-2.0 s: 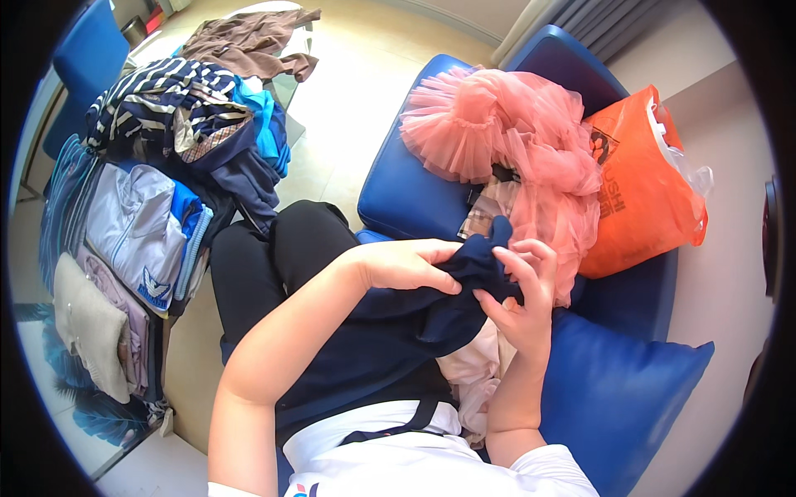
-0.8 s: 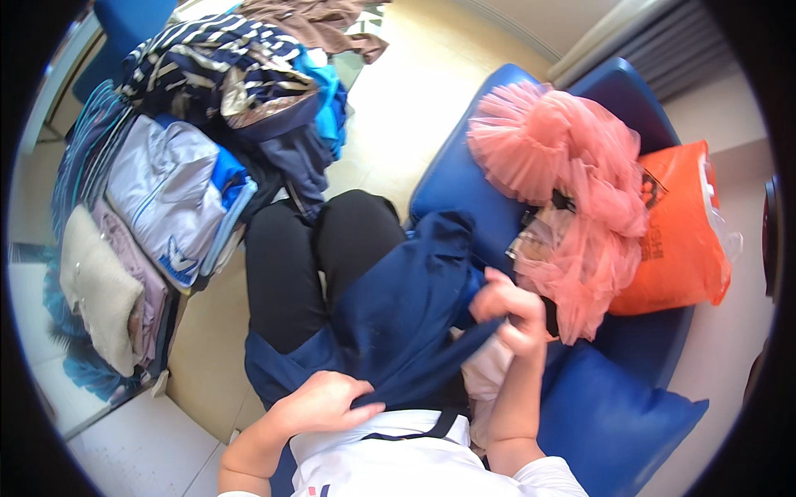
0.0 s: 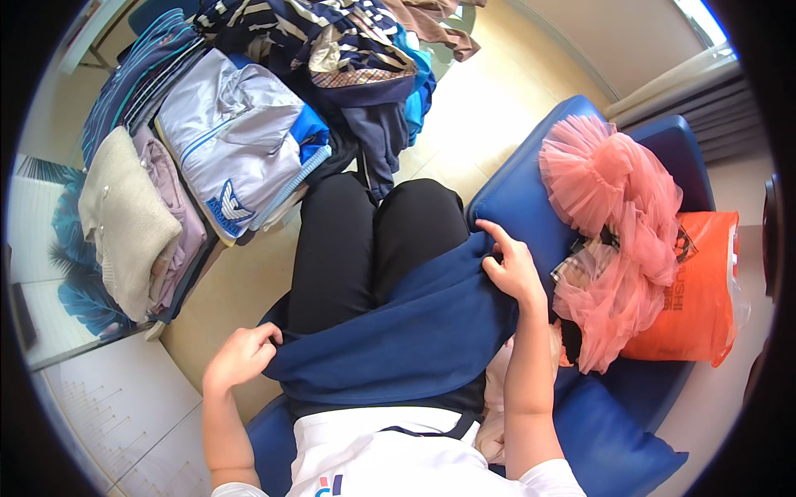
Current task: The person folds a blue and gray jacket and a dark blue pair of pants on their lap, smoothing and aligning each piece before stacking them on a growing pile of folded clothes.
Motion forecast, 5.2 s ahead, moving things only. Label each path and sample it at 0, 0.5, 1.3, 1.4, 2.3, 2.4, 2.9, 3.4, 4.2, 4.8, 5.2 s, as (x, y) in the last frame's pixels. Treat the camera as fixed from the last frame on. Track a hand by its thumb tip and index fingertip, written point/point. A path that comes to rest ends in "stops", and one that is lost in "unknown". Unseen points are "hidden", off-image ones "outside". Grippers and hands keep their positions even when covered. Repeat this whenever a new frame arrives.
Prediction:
dark blue pants: (410, 335) (452, 396) (452, 401) (441, 401) (388, 369) (361, 349) (360, 312) (398, 295) (433, 315) (469, 326) (434, 312)
left hand: (270, 351)/(279, 341) (279, 367)/(286, 323) (282, 389)/(287, 374) (281, 407)/(288, 386) (188, 366)/(192, 359) (161, 366)/(164, 357) (169, 403)/(164, 396) (280, 375)/(284, 356) (376, 386)/(391, 363) (337, 302)/(333, 299) (407, 262)/(412, 233)
right hand: (492, 258)/(485, 230) (617, 398)/(632, 380) (697, 387)/(705, 366) (699, 386)/(708, 364) (708, 315)/(706, 292) (698, 251)/(699, 229) (618, 279)/(619, 270) (566, 304)/(564, 302) (601, 371)/(618, 327) (598, 325)/(597, 320) (545, 297)/(535, 298)

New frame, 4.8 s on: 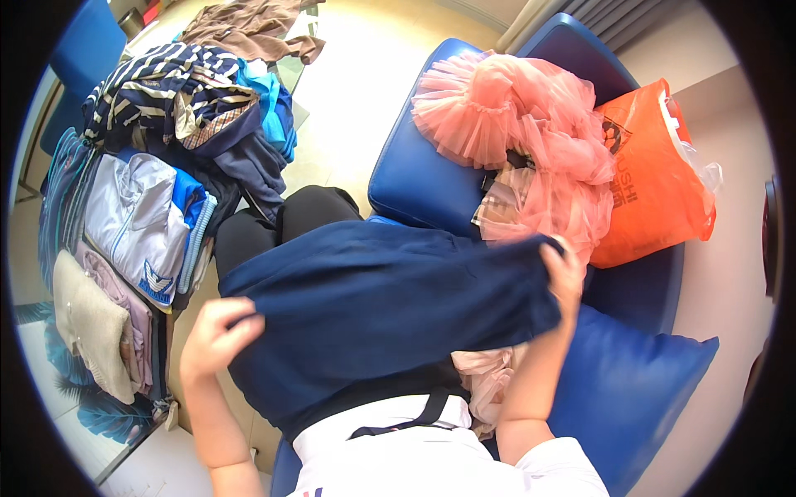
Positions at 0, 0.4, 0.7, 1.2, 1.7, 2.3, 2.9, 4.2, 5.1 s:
dark blue pants: (386, 308) (363, 305) (363, 304) (364, 306) (362, 318) (388, 289) (352, 265) (327, 279) (316, 309)
left hand: (260, 329)/(258, 327) (313, 269)/(305, 242) (338, 253)/(330, 229) (334, 255)/(325, 235) (387, 258)/(376, 201) (488, 166)/(491, 153) (414, 284)/(399, 283) (262, 439)/(256, 417) (401, 360)/(403, 318)
right hand: (543, 254)/(541, 249) (479, 246)/(473, 252) (456, 262)/(465, 252) (472, 238)/(479, 260) (477, 246)/(486, 234) (519, 266)/(512, 203) (486, 221)/(480, 213) (558, 105)/(548, 98) (445, 305)/(440, 286)

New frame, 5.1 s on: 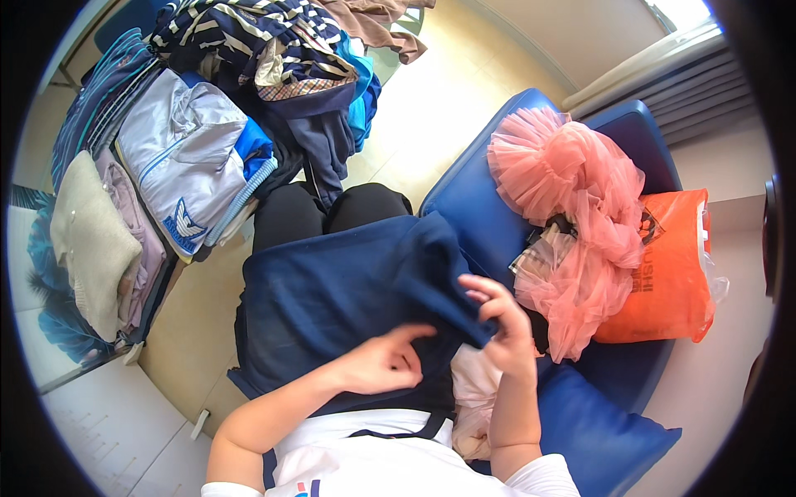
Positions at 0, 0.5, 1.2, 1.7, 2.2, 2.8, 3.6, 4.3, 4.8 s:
dark blue pants: (348, 304) (360, 310) (343, 315) (339, 311) (343, 309) (339, 311) (339, 320) (316, 327) (313, 330)
left hand: (417, 376)/(425, 336) (385, 303)/(381, 267) (359, 310)/(340, 263) (359, 305)/(344, 262) (357, 305)/(343, 262) (232, 290)/(234, 280) (279, 339)/(287, 337) (223, 369)/(227, 352) (227, 380)/(209, 354)
right hand: (474, 336)/(481, 319) (419, 372)/(415, 361) (359, 328)/(356, 284) (368, 298)/(370, 274) (358, 280)/(360, 263) (357, 277)/(360, 262) (362, 275)/(364, 260) (366, 275)/(369, 259) (276, 332)/(241, 329)

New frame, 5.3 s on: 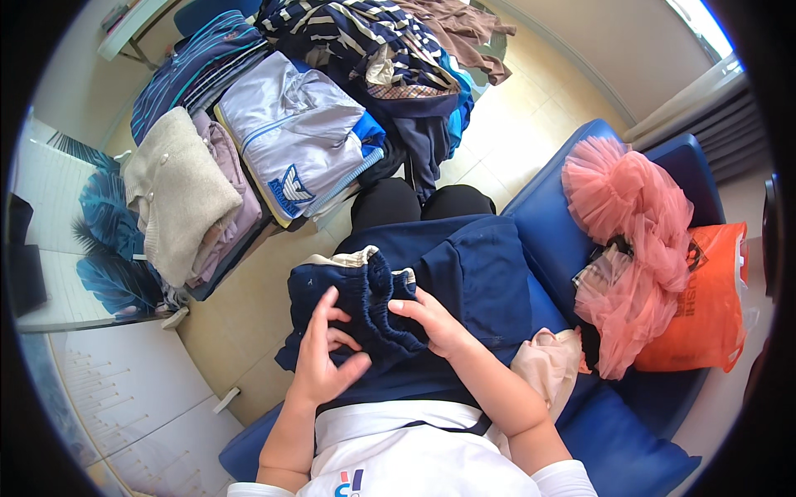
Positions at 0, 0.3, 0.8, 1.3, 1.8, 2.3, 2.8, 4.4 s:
dark blue pants: (410, 304) (414, 299) (411, 292) (365, 293) (386, 290) (371, 302) (355, 302) (405, 310)
left hand: (378, 364)/(344, 295) (369, 338)/(353, 282) (364, 400)/(362, 384) (278, 289)/(275, 270) (296, 280)/(292, 261) (223, 275)/(241, 268) (263, 281)/(263, 256) (297, 304)/(321, 308)
right hand: (390, 302)/(375, 290) (384, 307)/(378, 284) (334, 318)/(324, 280) (174, 343)/(173, 293) (258, 318)/(259, 260) (218, 389)/(200, 331) (189, 395)/(167, 332) (506, 293)/(521, 279)

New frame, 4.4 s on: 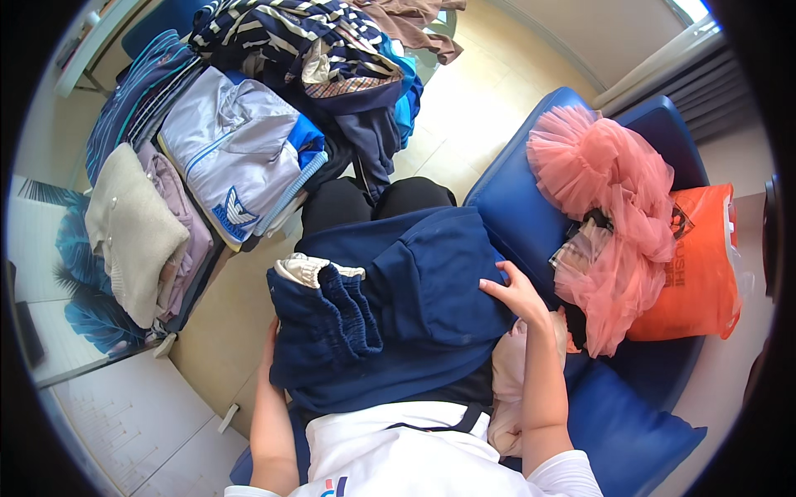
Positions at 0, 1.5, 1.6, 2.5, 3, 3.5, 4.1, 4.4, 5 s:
dark blue pants: (379, 311) (399, 295) (398, 293) (406, 291) (418, 293) (419, 285) (423, 286) (418, 288) (407, 280)
left hand: (273, 317)/(298, 316) (325, 366)/(288, 315) (343, 376)/(319, 323) (307, 383)/(305, 337) (447, 278)/(461, 246) (445, 264)/(450, 252) (497, 251)/(463, 240) (484, 250)/(470, 236) (464, 282)/(469, 263)
right hand: (480, 283)/(496, 265) (420, 286)/(451, 264) (414, 287)/(440, 262) (461, 283)/(479, 260) (504, 256)/(535, 238) (498, 269)/(505, 260) (472, 300)/(489, 265) (538, 271)/(545, 263) (548, 282)/(542, 274)

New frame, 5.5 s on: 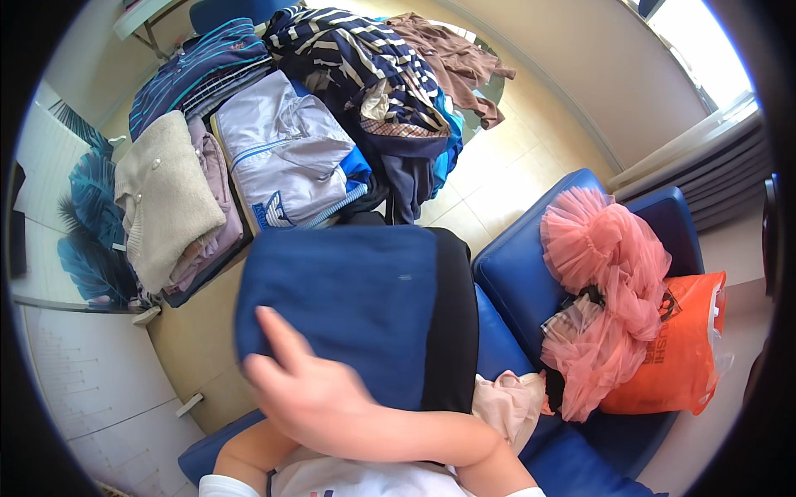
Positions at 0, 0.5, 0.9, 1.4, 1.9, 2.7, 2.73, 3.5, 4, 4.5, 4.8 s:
dark blue pants: (342, 311) (335, 324) (344, 329) (396, 297) (402, 306) (402, 382) (400, 384) (389, 387) (387, 380) (392, 377) (393, 356)
left hand: (396, 389)/(405, 360) (261, 394)/(273, 364) (293, 355)/(281, 331) (359, 255)/(357, 235) (376, 264)/(349, 225) (328, 488)/(349, 481) (331, 495)/(357, 489) outside outside outside (335, 462)/(376, 459)
right hand: (273, 390)/(271, 370) (368, 270)/(402, 218) (402, 285)/(404, 276) (458, 378)/(467, 372) (462, 252)/(477, 227) outside/(468, 481) outside/(464, 486) (420, 379)/(432, 354) (352, 386)/(347, 347) (508, 482)/(430, 472) (457, 467)/(428, 456)

